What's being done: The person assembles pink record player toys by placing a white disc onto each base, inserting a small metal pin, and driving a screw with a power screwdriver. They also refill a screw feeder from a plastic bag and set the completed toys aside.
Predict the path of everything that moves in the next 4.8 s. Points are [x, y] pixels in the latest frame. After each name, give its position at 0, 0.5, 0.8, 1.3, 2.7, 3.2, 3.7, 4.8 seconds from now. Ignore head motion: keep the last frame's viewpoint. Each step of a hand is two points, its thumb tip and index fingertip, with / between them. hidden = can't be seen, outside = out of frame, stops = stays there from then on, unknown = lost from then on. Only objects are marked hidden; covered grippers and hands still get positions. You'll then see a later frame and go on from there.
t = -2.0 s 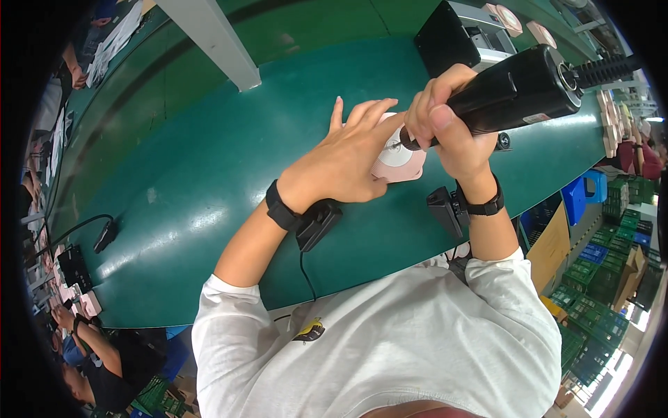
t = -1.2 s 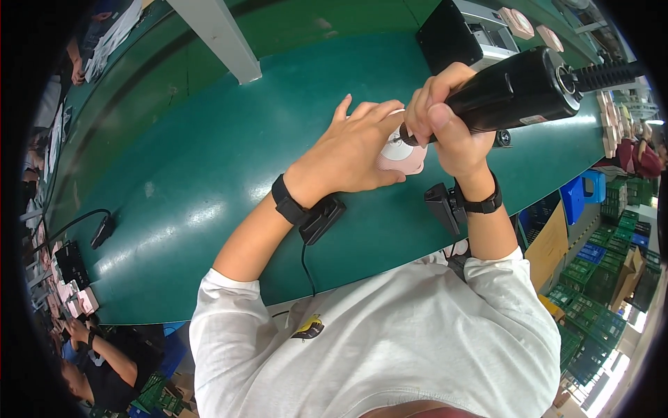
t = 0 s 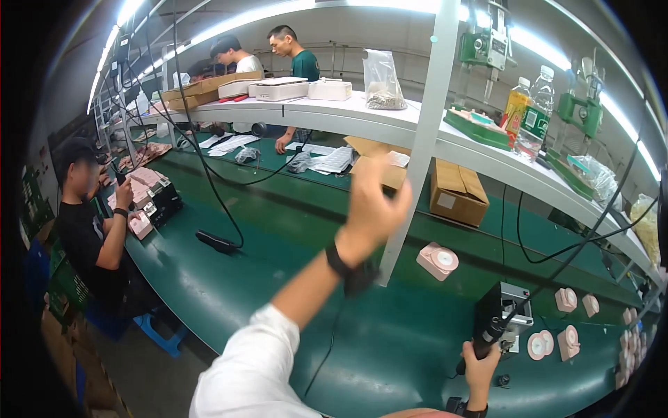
black power screwdriver: [484, 341] [510, 343] stops
clear plastic bag of screws: [383, 82] [385, 75] [446, 120] [578, 370] [556, 285] [557, 287] [554, 286] [559, 287]
left hand: [401, 181]/[391, 158] [377, 58]/[373, 71] [435, 75]/[440, 107] [578, 349]/[576, 351] [539, 285]/[536, 285] [536, 286]/[533, 285] [535, 285]/[533, 285] [534, 281]/[535, 271]
right hand: [467, 344]/[478, 341] [470, 380]/[486, 374] [444, 401]/[454, 374] [573, 408]/[576, 369] [569, 281]/[572, 273] [568, 282]/[569, 276] [567, 285]/[567, 280] [573, 286]/[569, 280]

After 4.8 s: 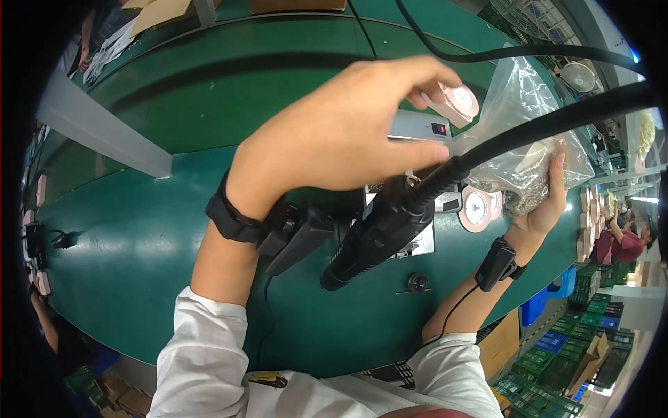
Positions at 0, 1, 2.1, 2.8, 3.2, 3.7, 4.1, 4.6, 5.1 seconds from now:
black power screwdriver: [381, 230] [381, 230] [381, 230] [381, 230] [400, 249] [489, 176] [441, 116] [438, 125] [425, 126]
clear plastic bag of screws: [522, 136] [515, 143] [499, 130] [429, 109] [292, 85] [270, 103] [221, 107] [226, 117] [240, 130]
left hand: [442, 142]/[445, 100] [440, 95]/[432, 97] [389, 91]/[387, 90] [421, 2]/[450, 51] outside outside/[287, 3] outside [216, 13]/[237, 30] [156, 92]/[165, 97]
right hand: [560, 155]/[549, 130] [561, 160]/[551, 134] [540, 141]/[522, 118] [509, 149]/[457, 116] [405, 256]/[405, 215] [631, 208]/[622, 134] [438, 78]/[457, 44] [412, 84]/[441, 60] [425, 82]/[449, 57]

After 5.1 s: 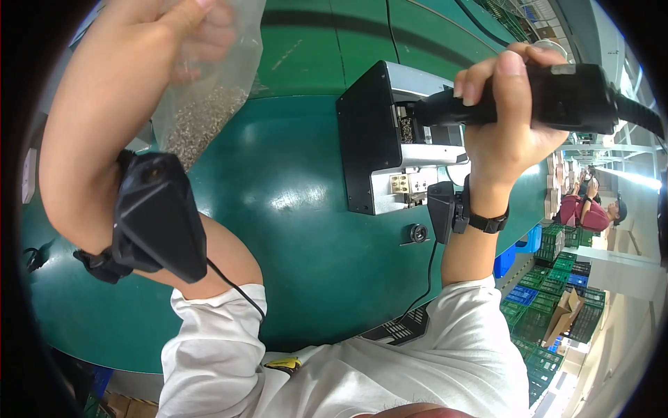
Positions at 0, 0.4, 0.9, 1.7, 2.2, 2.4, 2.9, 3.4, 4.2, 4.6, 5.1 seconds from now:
black power screwdriver: [517, 101] [556, 148] [552, 144] [560, 144] [562, 144] [566, 146] [564, 138] [564, 150] [573, 182] [565, 221] [547, 225]
clear plastic bag of screws: [209, 89] [245, 66] hidden hidden [392, 123] [392, 123] [392, 123] [387, 136] hidden hidden hidden
small silver screw: hidden hidden [439, 111] [486, 98] [550, 39] [565, 15] hidden hidden hidden hidden hidden
left hand: [100, 56]/[111, 62] [235, 46]/[244, 40] [381, 111]/[389, 103] [471, 96]/[462, 83] [557, 40]/[544, 35] [578, 11]/[556, 5] outside [379, 91]/[370, 31] unknown
right hand: [516, 59]/[539, 45] [624, 151]/[619, 132] [601, 150]/[591, 148] [612, 158]/[602, 155] [619, 155]/[609, 148] [624, 157]/[614, 149] [619, 140]/[615, 130] [623, 161]/[626, 148] [635, 237]/[640, 227] [628, 313]/[635, 301] [631, 321]/[636, 305]

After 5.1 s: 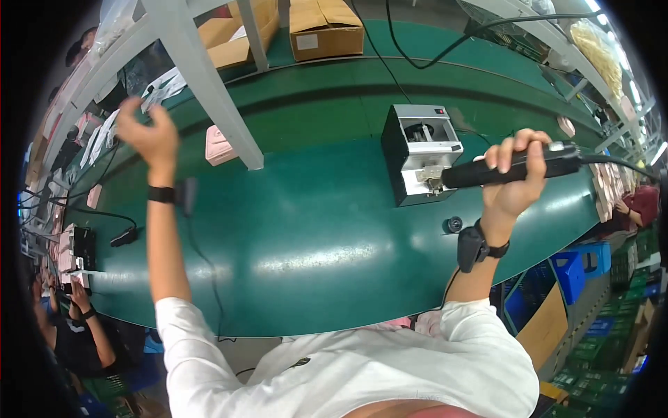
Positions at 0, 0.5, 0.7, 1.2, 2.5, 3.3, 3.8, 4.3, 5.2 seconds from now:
black power screwdriver: [509, 167] [445, 184] [428, 213] stops
pink record player toy: [530, 180] [530, 180] [530, 180] [529, 143] [422, 281] [376, 258] [359, 252] stops
pink record player toy: [220, 146] [243, 117] [229, 132] [234, 203] [251, 203] stops
thin metal pin: [465, 225] [465, 225] [465, 225] hidden [460, 227] [403, 239] [356, 247] [347, 248] [353, 248]
left hand: [158, 101]/[145, 97] [247, 119]/[231, 114] [223, 120]/[213, 126] [251, 209]/[228, 184] [421, 300]/[445, 268] [374, 278]/[382, 246] [346, 269]/[347, 236] [339, 271]/[339, 240] [345, 271]/[345, 237]
right hand: [534, 146]/[531, 138] [453, 165]/[455, 159] [498, 162]/[497, 155] [532, 161]/[553, 155] [468, 232]/[472, 221] [466, 255]/[464, 250] [359, 245]/[363, 248] [351, 245]/[355, 250] [356, 245]/[360, 246]

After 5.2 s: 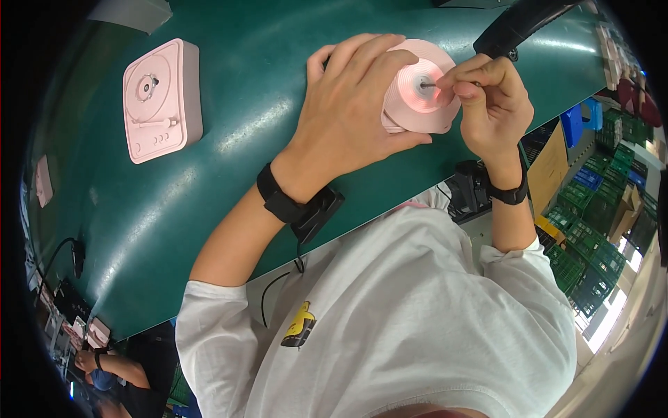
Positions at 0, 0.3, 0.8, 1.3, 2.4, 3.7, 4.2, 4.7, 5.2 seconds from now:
pink record player toy: [162, 100] [162, 100] [162, 100] [162, 100] [162, 100] [138, 100] [227, 81] [459, 54] [459, 54]
pink and white disc: outside outside outside outside outside outside [538, 5] [529, 3] [532, 6]
thin metal pin: [443, 85] [443, 86] [441, 88] [450, 84] [459, 82] [571, 67] [567, 73] [563, 80] [563, 80]
left hand: [417, 136]/[415, 61] [417, 136]/[415, 61] [412, 138]/[414, 62] [371, 56]/[368, 28] [401, 84]/[391, 26] unknown
right hand: [457, 77]/[462, 79] [458, 78]/[462, 82] [455, 79]/[462, 83] [467, 76]/[471, 79] [474, 74]/[480, 75] [583, 45]/[569, 45] [555, 19]/[568, 14] [561, 24]/[568, 20] [567, 27]/[572, 21]

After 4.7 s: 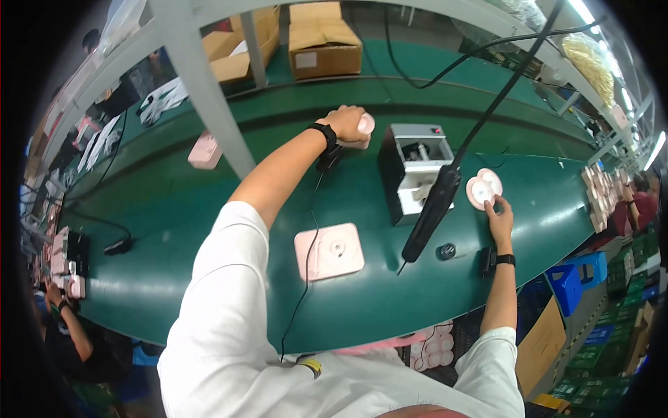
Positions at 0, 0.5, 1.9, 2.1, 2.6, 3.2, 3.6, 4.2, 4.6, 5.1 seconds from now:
pink record player toy: [357, 130] [373, 130] [431, 113] stops
pink record player toy: [329, 252] [329, 252] [329, 252] [329, 252] [329, 252] [329, 252] [329, 252] [311, 277] [281, 255] [302, 256]
pink record player toy: [206, 149] [206, 149] [284, 115] [327, 140] [289, 204] [261, 250] stops
pink and white disc: [480, 192] [480, 191] [511, 170] [511, 175] [503, 257] [385, 294] [315, 280] [314, 273] [281, 253] [303, 252]
pink and white disc: [491, 183] [491, 183] [491, 183] [491, 183] [491, 183] [491, 183] [491, 183] [491, 183] [491, 183] [449, 197]
left hand: [363, 141]/[363, 117] [367, 138]/[386, 116] [286, 126]/[272, 110] [327, 155]/[310, 121] [288, 219]/[278, 183] [352, 143]/[341, 120] [285, 278]/[287, 229] [308, 305]/[310, 255] [276, 274]/[286, 250] [299, 276]/[309, 247]
right hand: [484, 204]/[497, 195] [485, 204]/[495, 195] [506, 178]/[502, 182] [513, 186]/[506, 189] [514, 269]/[507, 262] [422, 290]/[417, 294] [337, 278]/[340, 267] [415, 250]/[421, 258] [417, 204]/[440, 195] [442, 204]/[458, 199]

